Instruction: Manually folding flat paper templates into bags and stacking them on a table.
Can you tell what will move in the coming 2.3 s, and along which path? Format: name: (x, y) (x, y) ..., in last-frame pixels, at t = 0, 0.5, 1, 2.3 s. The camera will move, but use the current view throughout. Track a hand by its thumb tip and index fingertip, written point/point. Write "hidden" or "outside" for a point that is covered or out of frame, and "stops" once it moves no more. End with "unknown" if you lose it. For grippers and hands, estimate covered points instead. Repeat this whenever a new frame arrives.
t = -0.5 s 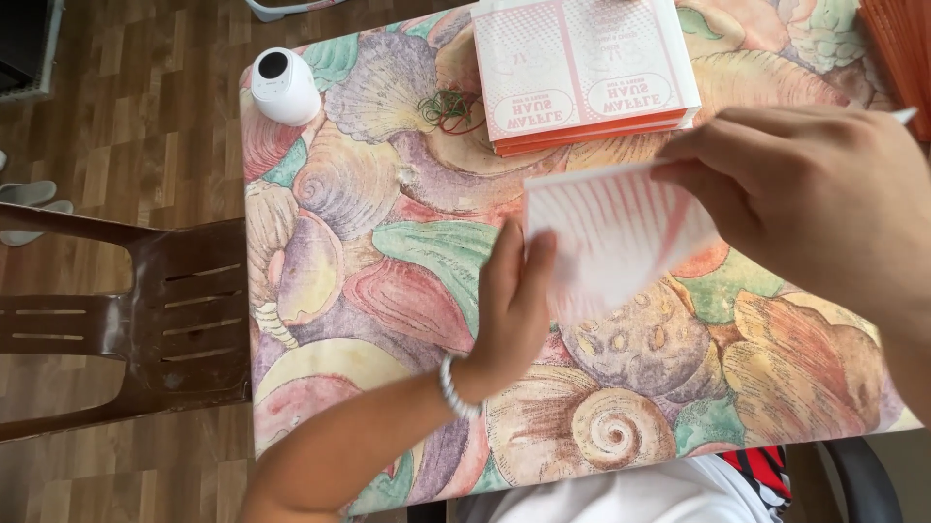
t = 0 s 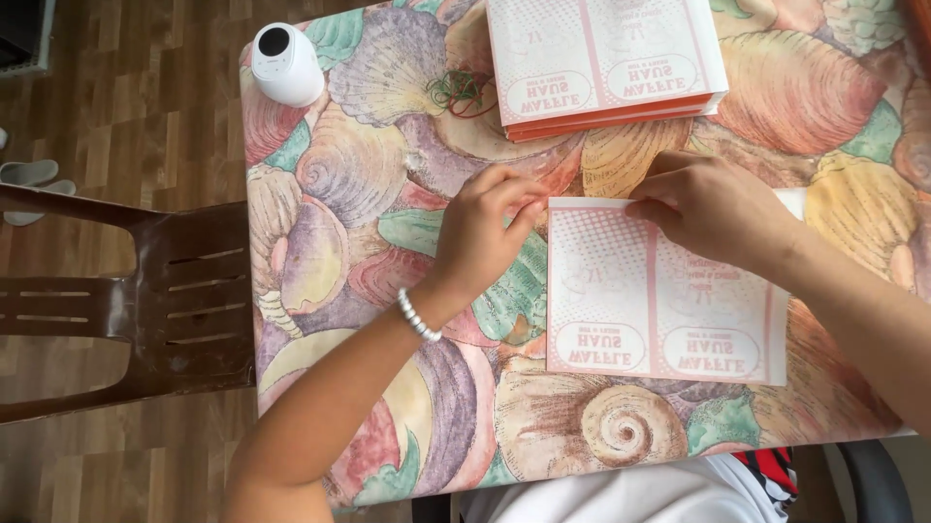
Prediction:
left hand: (540, 205)/(546, 192) (564, 201)/(573, 194) (559, 197)/(565, 206) (561, 204)/(548, 237)
right hand: (633, 203)/(633, 204) (635, 203)/(621, 193) (646, 206)/(631, 201) (659, 220)/(600, 206)

